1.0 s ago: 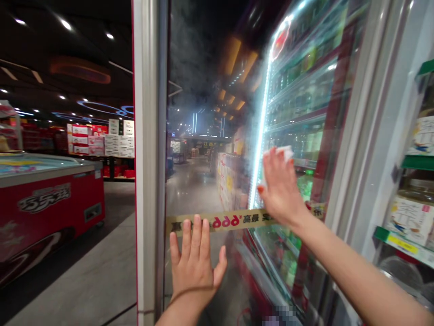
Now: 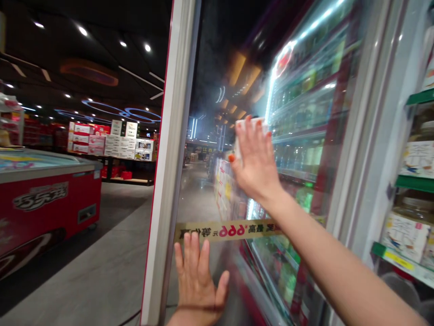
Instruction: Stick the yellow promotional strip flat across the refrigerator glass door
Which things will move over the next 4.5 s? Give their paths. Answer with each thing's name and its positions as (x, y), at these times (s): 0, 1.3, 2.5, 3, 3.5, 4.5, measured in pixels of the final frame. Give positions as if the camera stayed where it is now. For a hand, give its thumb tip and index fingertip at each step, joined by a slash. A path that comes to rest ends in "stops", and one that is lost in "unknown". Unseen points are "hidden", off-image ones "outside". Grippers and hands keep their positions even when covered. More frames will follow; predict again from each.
white wiping tissue: (248, 134) (334, 177) (329, 211) (328, 197) (317, 212) (299, 277)
refrigerator glass door with yellow strip: (254, 174) (250, 164) (248, 172) (246, 174) (247, 173) (236, 174)
left hand: (221, 266)/(205, 247) (251, 213)/(250, 186) (259, 217)/(261, 189) (226, 265)/(225, 239) (221, 261)/(220, 237) (236, 274)/(241, 249)
right hand: (224, 171)/(228, 137) (303, 194)/(324, 174) (298, 224)/(317, 206) (298, 209)/(319, 191) (283, 227)/(306, 210) (259, 289)/(275, 270)

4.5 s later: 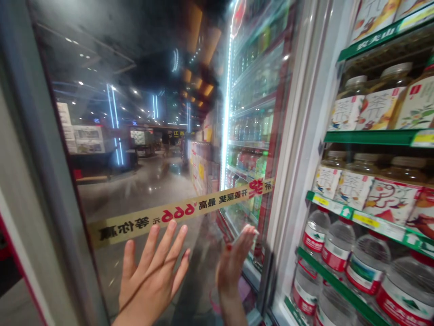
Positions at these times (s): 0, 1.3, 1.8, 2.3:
white wiping tissue: (251, 234) (203, 250) (171, 257) (169, 231)
refrigerator glass door with yellow strip: (180, 149) (189, 148) (193, 146) (196, 149)
left hand: (187, 251)/(186, 228) (174, 277)/(164, 256) (149, 293)/(138, 275) (150, 297)/(134, 279)
right hand: (218, 254)/(230, 235) (190, 271)/(197, 246) (164, 288)/(144, 279) (159, 259)/(157, 229)

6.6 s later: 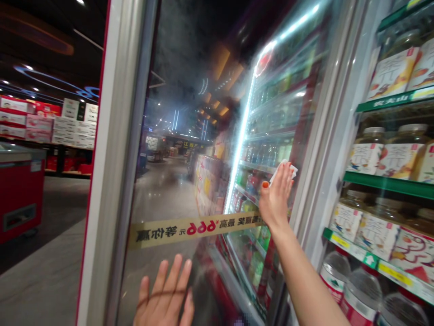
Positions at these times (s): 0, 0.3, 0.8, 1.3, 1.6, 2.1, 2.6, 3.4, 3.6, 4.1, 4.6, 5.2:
white wiping tissue: (286, 172) (267, 205) (297, 175) (301, 166) (268, 172) (261, 164) (248, 133) (209, 93) (186, 171) (222, 235) (259, 256) (277, 260)
refrigerator glass door with yellow strip: (220, 165) (221, 165) (224, 160) (226, 162) (226, 164) (227, 167) (230, 166) (234, 162) (231, 163) (222, 166) (214, 167) (203, 166)
left hand: (187, 289)/(187, 267) (219, 213)/(222, 185) (224, 210)/(222, 180) (226, 210)/(223, 181) (219, 220)/(212, 186) (206, 242)/(192, 212) (200, 234)/(178, 201) (186, 230)/(175, 197) (193, 223)/(169, 190) (198, 223)/(195, 192) (198, 243)/(197, 210) (191, 290)/(194, 258)
right hand: (259, 188)/(281, 166) (245, 225)/(261, 199) (274, 188)/(292, 170) (283, 176)/(298, 158) (246, 194)/(258, 168) (234, 191)/(248, 160) (221, 166)/(234, 131) (184, 147)/(182, 103) (181, 215)/(166, 180) (204, 266)/(214, 232) (234, 278)/(251, 260) (253, 277)/(276, 268)

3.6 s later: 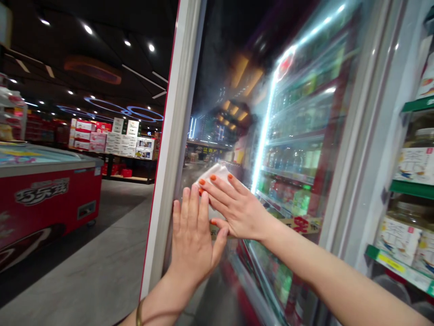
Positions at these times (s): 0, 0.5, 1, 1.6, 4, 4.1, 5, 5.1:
white wiping tissue: (216, 177) (247, 236) (286, 262) (307, 270) hidden (271, 303) (273, 291) (301, 291)
refrigerator glass door with yellow strip: (256, 170) (247, 172) (240, 173) (228, 172) (231, 177) stops
left hand: (224, 221)/(207, 192) (227, 222)/(225, 195) (227, 240)/(227, 211) (220, 284)/(223, 254) (228, 280)/(231, 254) (230, 279)/(231, 253) (231, 283)/(231, 254) (232, 283)/(231, 254)
right hand: (213, 214)/(202, 184) (232, 262)/(241, 232) (260, 280)/(277, 264) (280, 284)/(305, 277) unknown

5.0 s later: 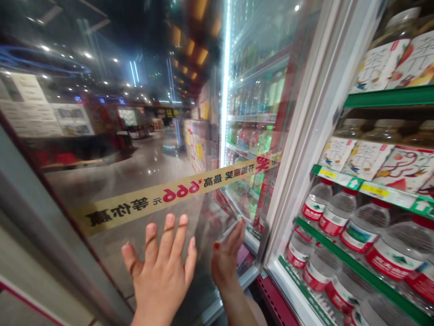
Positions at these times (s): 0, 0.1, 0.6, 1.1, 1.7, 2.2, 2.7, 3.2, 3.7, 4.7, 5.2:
white wiping tissue: (239, 225) (261, 217) (268, 202) (253, 203) (227, 228) (256, 221) (262, 202) (265, 188) (244, 194) (184, 233) (184, 253)
refrigerator glass door with yellow strip: (173, 127) (173, 125) (173, 122) (176, 123) (178, 121) (175, 124) (181, 122) (179, 122) (182, 124) (190, 122) (191, 122)
left hand: (193, 239)/(183, 216) (194, 239)/(183, 216) (193, 238)/(183, 216) (195, 238)/(184, 218) (193, 239)/(183, 217) (195, 238)/(184, 217) (179, 248)/(158, 228) (182, 250)/(156, 232) (181, 249)/(155, 232) (173, 255)/(146, 236) (159, 278)/(132, 260)
right hand: (224, 235)/(247, 217) (247, 224)/(267, 215) (250, 216)/(268, 201) (228, 229)/(245, 209) (210, 254)/(222, 229) (234, 235)/(249, 220) (235, 223)/(250, 203) (242, 209)/(252, 185) (221, 222)/(236, 201) (185, 254)/(172, 237) (176, 272)/(165, 251)

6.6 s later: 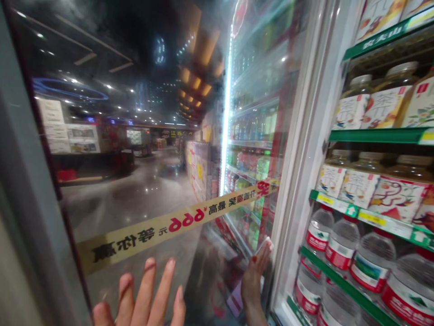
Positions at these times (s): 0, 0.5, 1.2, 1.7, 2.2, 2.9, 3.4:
white wiping tissue: (267, 244) (274, 233) (223, 273) (242, 270) (235, 295) (214, 280) (224, 239)
right hand: (244, 265)/(262, 250) (258, 244)/(276, 229) (201, 311)/(216, 279) (224, 290)/(240, 272) (193, 321)/(198, 300) (193, 314)/(211, 282) (203, 279)/(216, 245)

